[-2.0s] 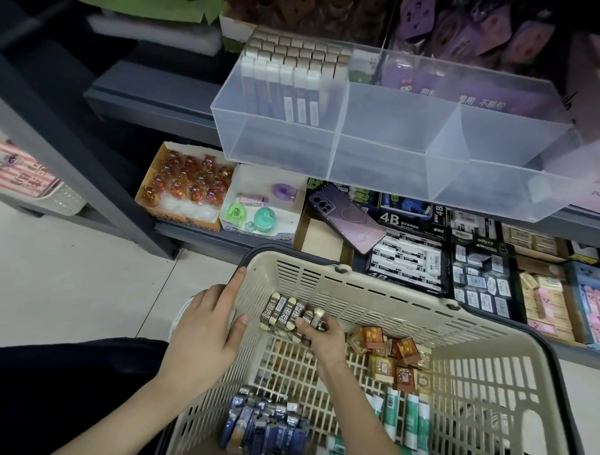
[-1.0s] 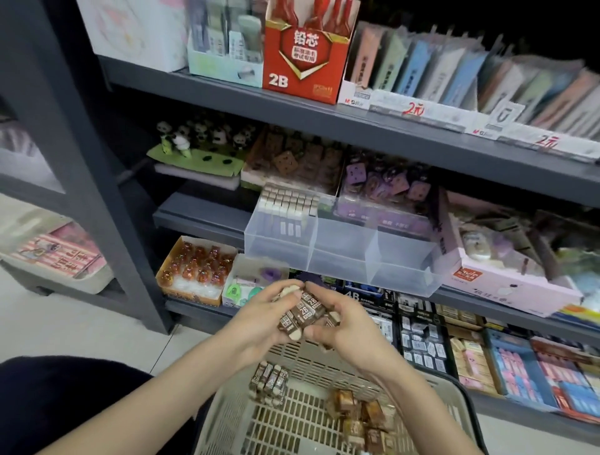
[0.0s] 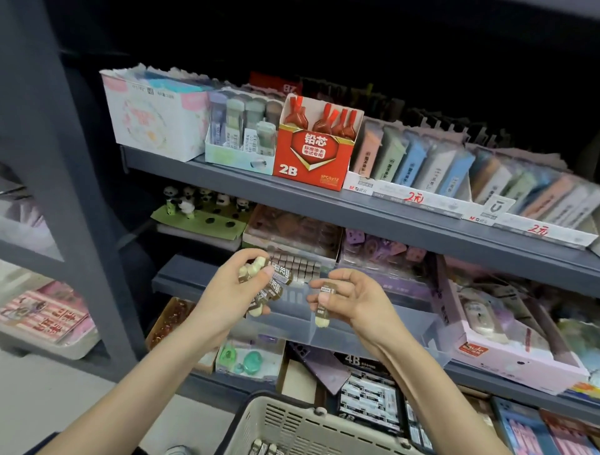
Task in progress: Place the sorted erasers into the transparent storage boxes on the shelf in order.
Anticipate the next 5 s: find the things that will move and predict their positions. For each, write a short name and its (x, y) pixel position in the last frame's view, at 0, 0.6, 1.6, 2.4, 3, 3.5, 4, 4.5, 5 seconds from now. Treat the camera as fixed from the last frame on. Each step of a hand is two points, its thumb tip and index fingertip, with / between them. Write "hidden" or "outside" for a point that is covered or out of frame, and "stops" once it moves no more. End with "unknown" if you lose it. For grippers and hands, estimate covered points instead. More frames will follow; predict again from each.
first bunch of brown-sleeved erasers: (262, 283) (235, 263) (222, 273) (243, 287) (237, 282) (230, 281) (233, 286) (239, 286) (244, 292)
cream eraser in brown sleeve: (323, 306) (307, 287) (261, 289) stops
cream eraser in brown sleeve: hidden hidden hidden (262, 273) (290, 290) (269, 291) stops
cream eraser in brown sleeve: hidden hidden hidden hidden hidden hidden hidden (255, 289) (283, 280)
left hand: (273, 265)/(275, 255) (240, 242)/(238, 236) (228, 249)/(229, 248) (256, 263)/(262, 265) (248, 259)/(250, 265) (243, 258)/(243, 263) (253, 261)/(250, 268) (267, 260)/(262, 267) (253, 276)/(256, 272)
right hand: (319, 298)/(327, 278) (308, 303)/(297, 283) (261, 298)/(265, 285) (259, 275)/(253, 259) (288, 284)/(286, 276) (265, 291)/(268, 279) (268, 306)/(276, 284) (248, 285)/(249, 262) (278, 280)/(284, 263)

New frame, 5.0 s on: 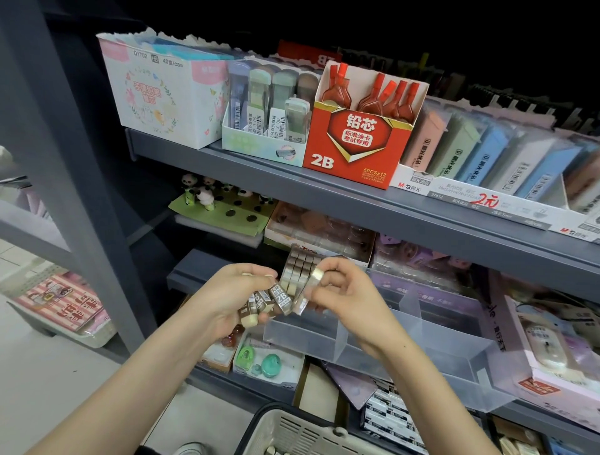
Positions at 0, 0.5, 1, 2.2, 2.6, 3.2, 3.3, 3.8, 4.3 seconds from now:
first bunch of brown-sleeved erasers: (263, 301) (256, 290) (259, 292) (251, 298) (252, 294) (274, 296) (278, 299) (254, 285) (275, 283)
cream eraser in brown sleeve: (308, 290) (299, 298) stops
cream eraser in brown sleeve: hidden hidden hidden hidden hidden (291, 292) (297, 298) (332, 301) (316, 306)
left hand: (274, 283)/(278, 278) (267, 269)/(265, 266) (272, 271)/(270, 268) (271, 281)/(271, 283) (280, 280)/(276, 279) (299, 305)/(298, 279) (306, 308)/(305, 283) (274, 274)/(267, 265) (291, 287)/(282, 278)
right hand: (303, 291)/(311, 271) (298, 298)/(299, 285) (296, 301)/(305, 282) (304, 296)/(303, 281) (305, 315)/(316, 298) (294, 292)/(283, 278) (294, 293)/(288, 284) (331, 291)/(333, 287) (310, 319)/(323, 304)

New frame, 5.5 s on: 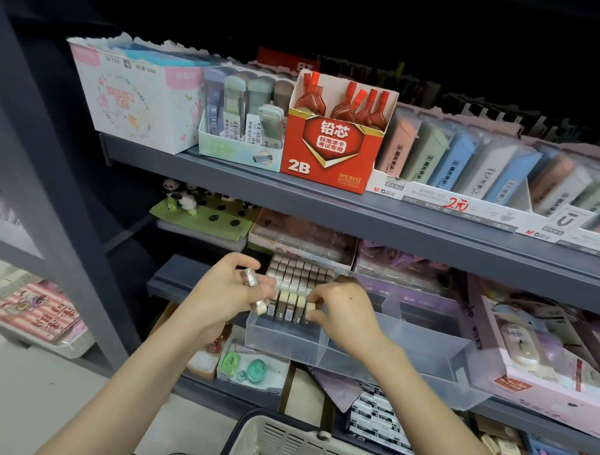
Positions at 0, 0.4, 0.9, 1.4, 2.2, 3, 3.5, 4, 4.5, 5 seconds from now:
cream eraser in brown sleeve: hidden hidden (283, 302) (319, 294) (317, 314) stops
left hand: (267, 294)/(262, 269) (277, 292)/(263, 274) (297, 303)/(296, 277) (307, 277)/(304, 292) (291, 304)/(312, 294) (248, 378)/(259, 360) outside/(231, 431) outside/(229, 428) outside/(233, 430) (299, 416)/(296, 409)
right hand: (303, 305)/(305, 292) (304, 336)/(312, 310) (308, 289)/(309, 275) (325, 297)/(326, 291) (312, 306)/(317, 297) outside outside outside outside outside/(304, 428)

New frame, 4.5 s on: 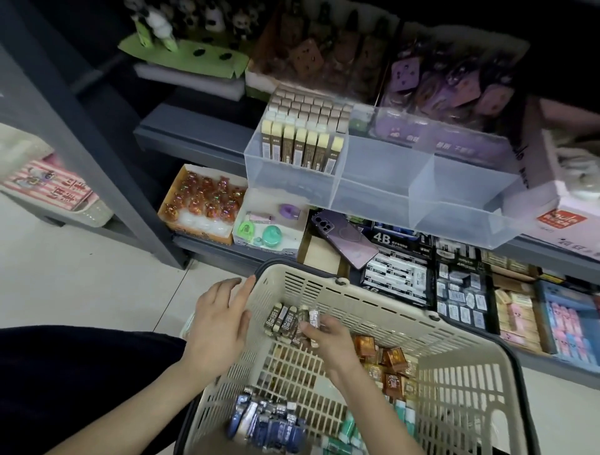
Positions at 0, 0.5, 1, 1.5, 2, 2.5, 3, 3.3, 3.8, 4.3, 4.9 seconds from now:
second bunch of brown-sleeved erasers: (308, 326) (314, 268) (274, 138) (318, 86) (308, 86) (304, 88) (266, 86) (250, 85) (257, 79) hidden hidden
cream eraser in brown sleeve: hidden hidden (380, 175) (377, 136) (343, 127) (336, 152) hidden hidden hidden hidden hidden
cream eraser in brown sleeve: hidden hidden hidden hidden hidden hidden hidden hidden hidden (276, 128) (264, 147)
cream eraser in brown sleeve: hidden hidden hidden hidden hidden hidden hidden hidden hidden (201, 102) (225, 116)
left hand: (249, 308)/(250, 276) (309, 248)/(307, 243) (287, 126)/(297, 121) (352, 120)/(321, 96) (338, 116)/(312, 91) (338, 115)/(315, 91) (296, 129)/(307, 111) (289, 120)/(272, 117) (284, 120)/(285, 121) (214, 89)/(227, 90) (237, 113)/(235, 101)
right hand: (299, 326)/(304, 316) (313, 294)/(312, 247) (362, 169)/(366, 166) (377, 130)/(373, 118) (341, 122)/(340, 106) (334, 128)/(339, 132) (316, 104)/(311, 90) (294, 124)/(298, 123) (298, 152)/(284, 104) (277, 132)/(274, 107) (250, 143)/(266, 124)

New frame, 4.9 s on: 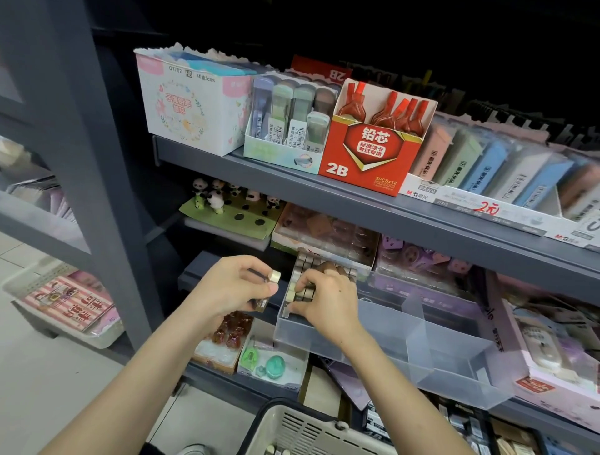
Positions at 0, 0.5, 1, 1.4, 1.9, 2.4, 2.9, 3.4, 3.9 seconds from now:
cream eraser in brown sleeve: (268, 289) (296, 289) (297, 307) stops
left hand: (278, 288)/(276, 277) (296, 302)/(300, 284) (285, 301)/(291, 276) (285, 298)/(292, 273) (253, 352)/(256, 338) outside/(255, 418) stops
right hand: (280, 301)/(293, 286) (292, 287)/(290, 273) (293, 302)/(296, 289) (290, 299)/(300, 285) (350, 400)/(350, 403) outside outside outside outside

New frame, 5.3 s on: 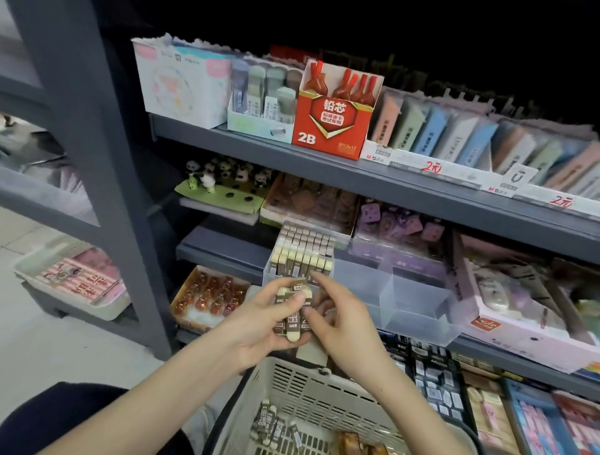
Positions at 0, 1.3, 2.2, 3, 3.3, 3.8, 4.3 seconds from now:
third bunch of brown-sleeved erasers: (292, 310) (257, 248) (268, 254) (251, 246) (256, 251) (267, 253) (277, 245)
cream eraser in brown sleeve: hidden hidden (302, 250) (312, 260) (298, 266) (297, 261) hidden
left hand: (308, 297)/(311, 282) (274, 235)/(275, 229) (292, 245)/(289, 236) (272, 240)/(267, 231) (265, 250)/(271, 235) (292, 256)/(288, 245) (305, 243)/(298, 240)
right hand: (304, 307)/(300, 270) (277, 266)/(294, 253) (298, 265)/(298, 247) (311, 265)/(313, 252) (294, 266)/(296, 255) (302, 248)/(300, 238) (301, 272)/(314, 268)

